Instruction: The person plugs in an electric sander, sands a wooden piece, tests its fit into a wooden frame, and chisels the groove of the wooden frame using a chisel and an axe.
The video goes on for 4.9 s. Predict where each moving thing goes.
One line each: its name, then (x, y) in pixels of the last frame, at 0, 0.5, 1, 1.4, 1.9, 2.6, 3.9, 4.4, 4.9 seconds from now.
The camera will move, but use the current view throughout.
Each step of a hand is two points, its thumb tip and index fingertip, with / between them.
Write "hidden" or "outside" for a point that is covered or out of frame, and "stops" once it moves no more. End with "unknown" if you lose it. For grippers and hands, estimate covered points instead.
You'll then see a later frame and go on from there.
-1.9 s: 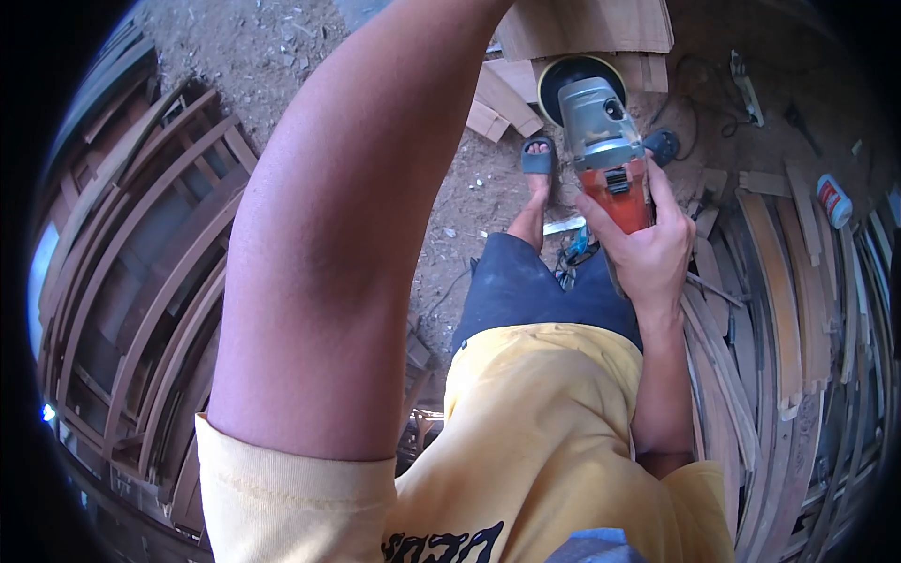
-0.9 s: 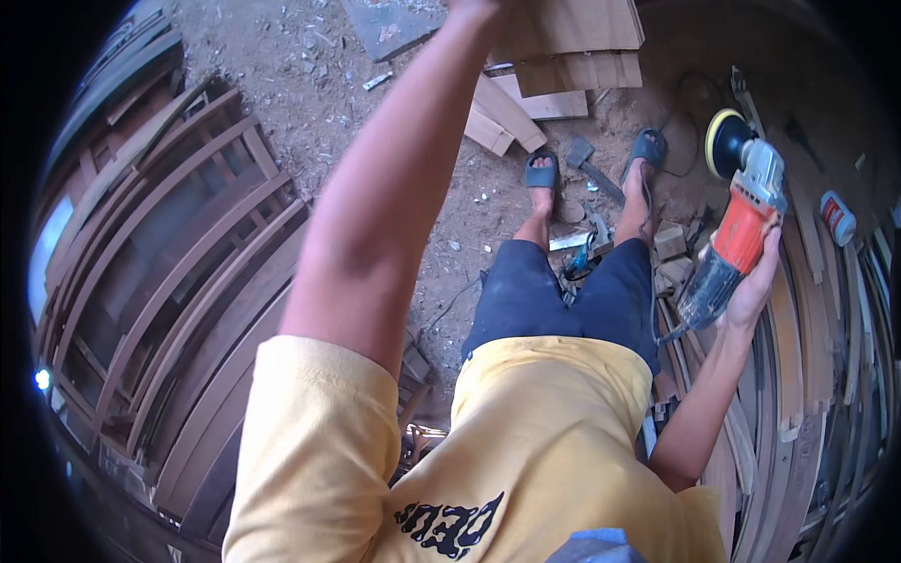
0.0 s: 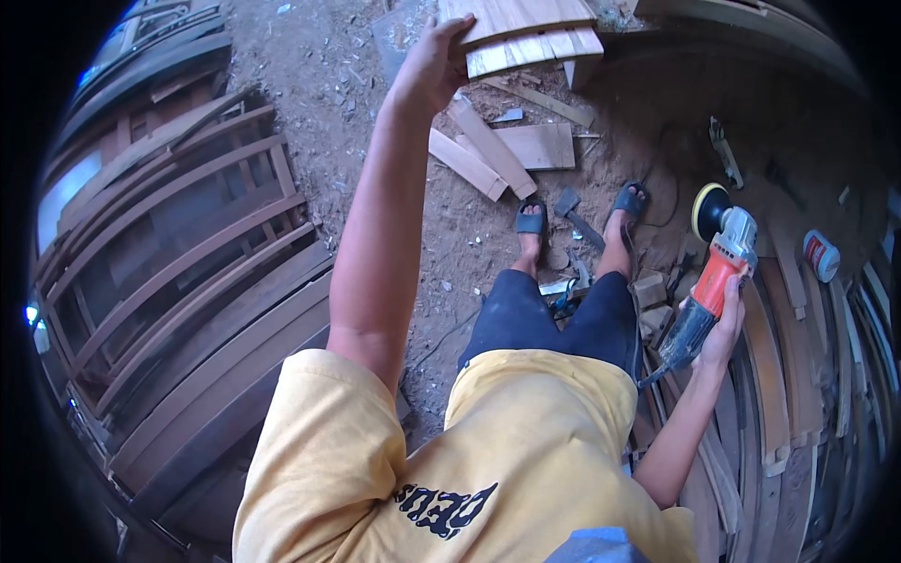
orange and grey electric sander: (718, 277) (715, 270) (712, 263) (682, 228) (537, 168) (533, 160) (640, 162) (530, 161) (529, 155)
wide wooden board with tenon: (524, 21) outside (512, 10) (523, 44) (540, 54) hidden (543, 63) stops
left hand: (467, 16)/(474, 21) outside (476, 37)/(458, 32) (497, 51)/(440, 32) (549, 3)/outside unknown
right hand: (739, 277)/(715, 272) (724, 275)/(713, 266) (736, 277)/(709, 260) (711, 233)/(686, 223) (526, 201)/(567, 167) (520, 188)/(563, 160) (617, 175)/(651, 161) (517, 191)/(559, 162) (517, 182)/(557, 155)

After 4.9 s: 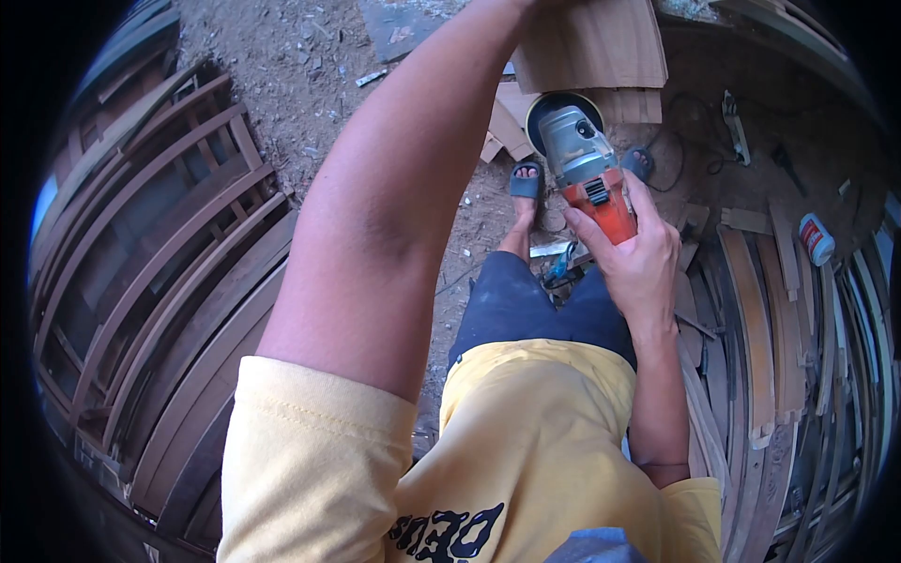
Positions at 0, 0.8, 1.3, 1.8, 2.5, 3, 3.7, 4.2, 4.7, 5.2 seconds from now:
orange and grey electric sander: (587, 175) (662, 174) (676, 191) (577, 179) (616, 173) (639, 176) (724, 230) (813, 249) (785, 200) (778, 193)
wide wooden board with tenon: (594, 42) (593, 44) (593, 44) (592, 44) (591, 43) (591, 43) (592, 43) outside (600, 8) outside
right hand: (574, 214)/(617, 175) (647, 206)/(683, 177) (661, 225)/(691, 199) (567, 220)/(610, 179) (600, 215)/(645, 178) (621, 213)/(661, 179) (745, 242)/(730, 224) (828, 276)/(813, 253) (773, 195)/(784, 205) (757, 162)/(768, 165)

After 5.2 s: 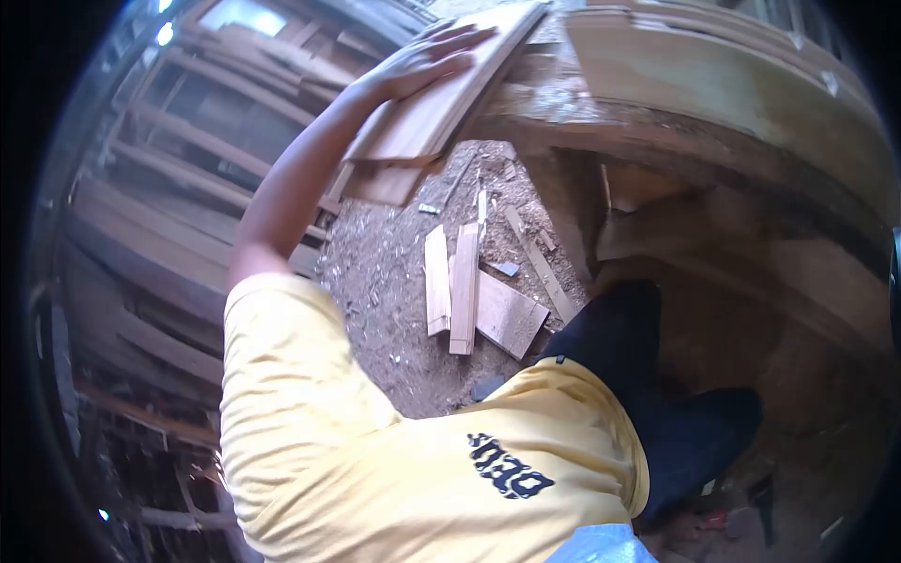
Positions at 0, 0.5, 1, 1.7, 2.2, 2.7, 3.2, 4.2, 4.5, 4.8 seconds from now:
orange and grey electric sander: (721, 522) (721, 512) (707, 504) stops
wide wooden board with tenon: (439, 99) (412, 95) (420, 92) (451, 100) (430, 109) outside hidden outside outside outside
left hand: (472, 64)/(492, 30) (488, 80)/(491, 58) (458, 84)/(457, 71) (432, 67)/(426, 78) (411, 79)/(410, 72) unknown
right hand: (717, 480)/(731, 487) (694, 505)/(703, 522) (689, 508)/(701, 511) (731, 342)/(735, 317) (412, 183)/(433, 159) unknown

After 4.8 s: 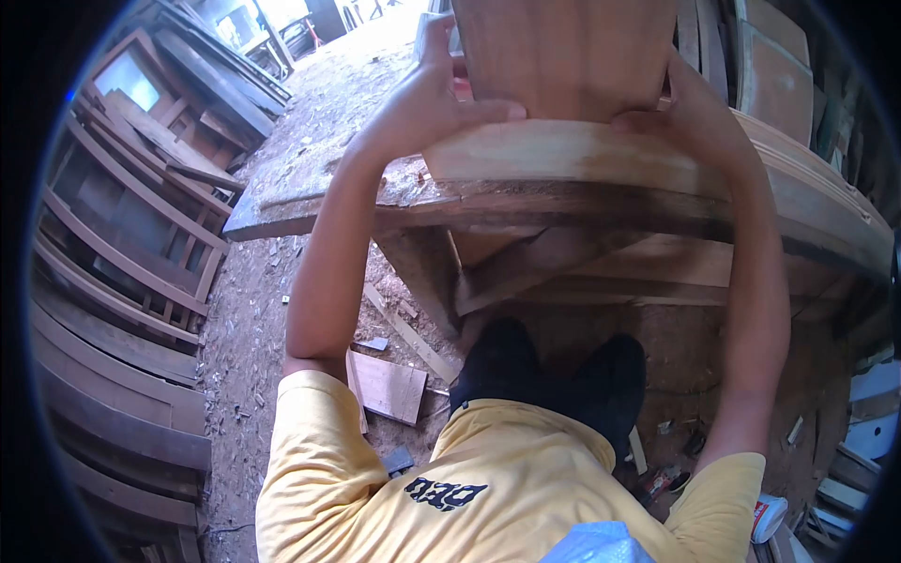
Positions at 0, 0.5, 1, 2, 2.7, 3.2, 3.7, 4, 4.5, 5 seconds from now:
wide wooden board with tenon: (566, 53) (571, 62) (580, 56) (603, 35) (623, 30) (630, 25) (633, 6) (648, 10) (632, 44) (629, 50)
left hand: (520, 88)/(453, 15) (518, 107)/(454, 17) (502, 115)/(463, 30) (493, 120)/(474, 63) (455, 153)/(433, 105) (455, 150)/(435, 109) (458, 149)/(440, 110) (458, 152)/(442, 112) (457, 154)/(443, 112) (458, 150)/(445, 105)
right hand: (622, 131)/(623, 45) (606, 125)/(621, 56) outside outside outside outside unknown

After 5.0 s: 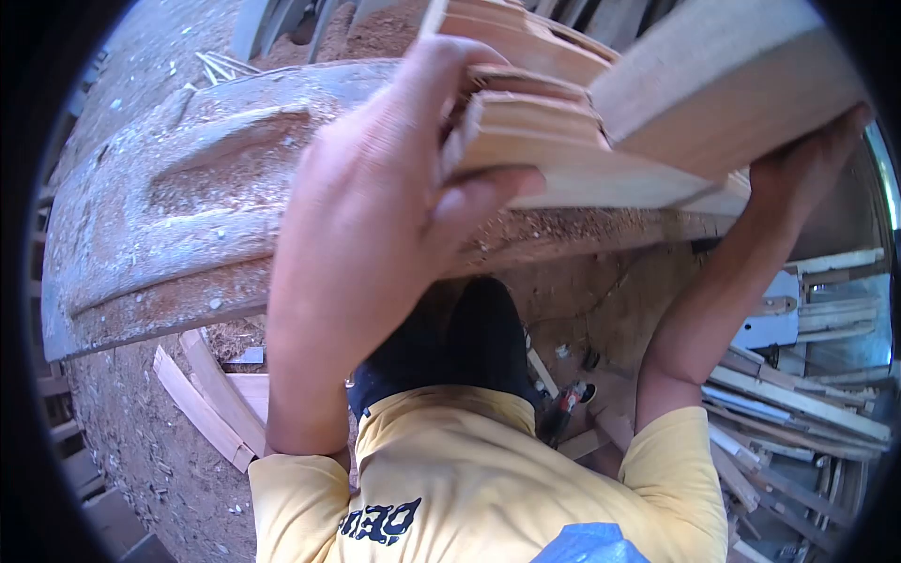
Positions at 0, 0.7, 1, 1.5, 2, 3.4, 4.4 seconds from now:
wide wooden board with tenon: (725, 87) (700, 141) (707, 135) (866, 257) (697, 444) hidden hidden
left hand: (522, 180)/(512, 70) (706, 199)/(773, 38) (660, 176)/(649, 3) (655, 178)/(645, 132) (592, 90)/(536, 29) (240, 495)/(226, 494) (400, 506)/(388, 520)

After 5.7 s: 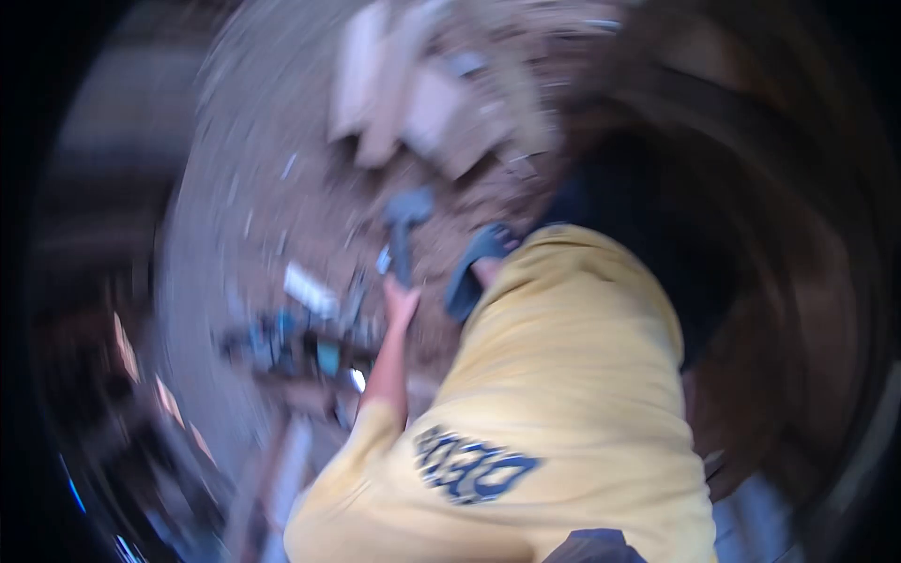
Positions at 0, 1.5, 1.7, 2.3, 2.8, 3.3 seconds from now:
small axe with dark handle: (404, 239) (691, 190) (813, 438) hidden hidden hidden
chisel: hidden (746, 489) (788, 531) hidden hidden hidden
left hand: (419, 287)/(395, 276) (693, 245)/(678, 241) (801, 438)/(790, 349) unknown
right hand: (663, 320)/(667, 310) (744, 475)/(756, 472) (802, 499)/(808, 486) unknown

